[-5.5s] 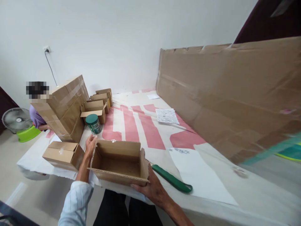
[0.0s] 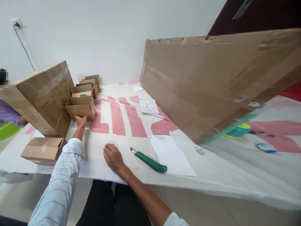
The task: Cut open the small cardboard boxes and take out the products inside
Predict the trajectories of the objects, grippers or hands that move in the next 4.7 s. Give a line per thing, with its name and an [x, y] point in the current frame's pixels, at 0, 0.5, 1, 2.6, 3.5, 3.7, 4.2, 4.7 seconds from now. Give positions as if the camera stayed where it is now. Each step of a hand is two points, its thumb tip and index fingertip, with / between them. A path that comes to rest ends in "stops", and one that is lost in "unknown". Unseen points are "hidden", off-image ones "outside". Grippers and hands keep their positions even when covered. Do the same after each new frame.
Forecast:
taped small cardboard box: [44, 151] [44, 151] hidden [98, 161] [102, 160] [99, 162] [95, 169] [95, 169]
right hand: [106, 153]/[103, 154] [106, 153]/[103, 155] [106, 153]/[103, 155] [120, 149]/[114, 146] [130, 146]/[129, 145] [118, 145]/[115, 141] [92, 152]/[94, 157] [94, 154]/[95, 157]

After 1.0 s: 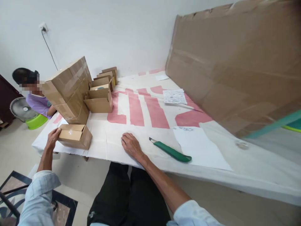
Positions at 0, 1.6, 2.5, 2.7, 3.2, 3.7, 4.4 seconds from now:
right hand: [123, 140]/[120, 142] [139, 134]/[132, 133] [149, 132]/[148, 132] [137, 126]/[135, 123] [112, 134]/[114, 138] [113, 135]/[114, 138] [115, 134]/[115, 137]

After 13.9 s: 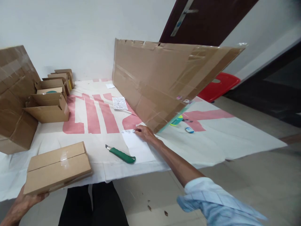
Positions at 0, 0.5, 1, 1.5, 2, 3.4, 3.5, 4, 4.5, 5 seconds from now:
small white sticker label: [135, 131] [134, 131] [136, 131] [138, 142] [136, 146] [137, 151] [137, 151] [136, 133] [133, 131] [133, 131]
right hand: [135, 132]/[135, 133] [135, 132]/[135, 133] [136, 133]/[135, 133] [138, 141]/[137, 141] [135, 144]/[134, 145] [136, 148]/[135, 152] [136, 149]/[135, 152] [135, 134]/[136, 136] [134, 131]/[133, 133] [134, 131]/[133, 132]

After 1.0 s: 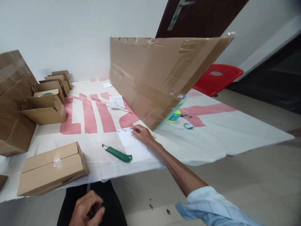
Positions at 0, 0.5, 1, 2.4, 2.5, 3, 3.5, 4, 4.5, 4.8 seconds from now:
small white sticker label: [132, 130] [132, 140] [128, 145] [130, 149] [130, 149] [131, 131] [130, 129] stops
right hand: [132, 132]/[131, 131] [132, 140]/[131, 140] [129, 143]/[128, 144] [130, 147]/[130, 151] [130, 147]/[130, 151] [131, 132]/[132, 135] [131, 129]/[130, 131] stops

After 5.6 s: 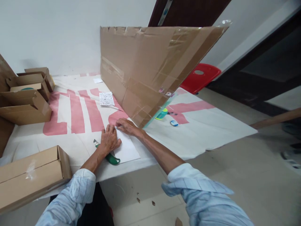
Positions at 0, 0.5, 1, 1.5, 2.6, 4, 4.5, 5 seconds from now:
taped small cardboard box: [31, 177] [31, 177] [31, 177] [31, 177] [31, 177] [59, 181] [62, 188] [53, 195]
green utility knife: [109, 156] [109, 156] [109, 156] [109, 156] [109, 156] hidden hidden [111, 148]
left hand: [119, 139]/[116, 130] [119, 139]/[116, 131] [119, 139]/[116, 131] [117, 143]/[116, 135] [106, 196]/[108, 183] [49, 217]/[26, 183] outside/[20, 198] outside/[18, 206]
right hand: [118, 127]/[117, 128] [118, 128]/[117, 127] [117, 127]/[117, 127] [128, 120]/[124, 121] [106, 161]/[104, 159] unknown

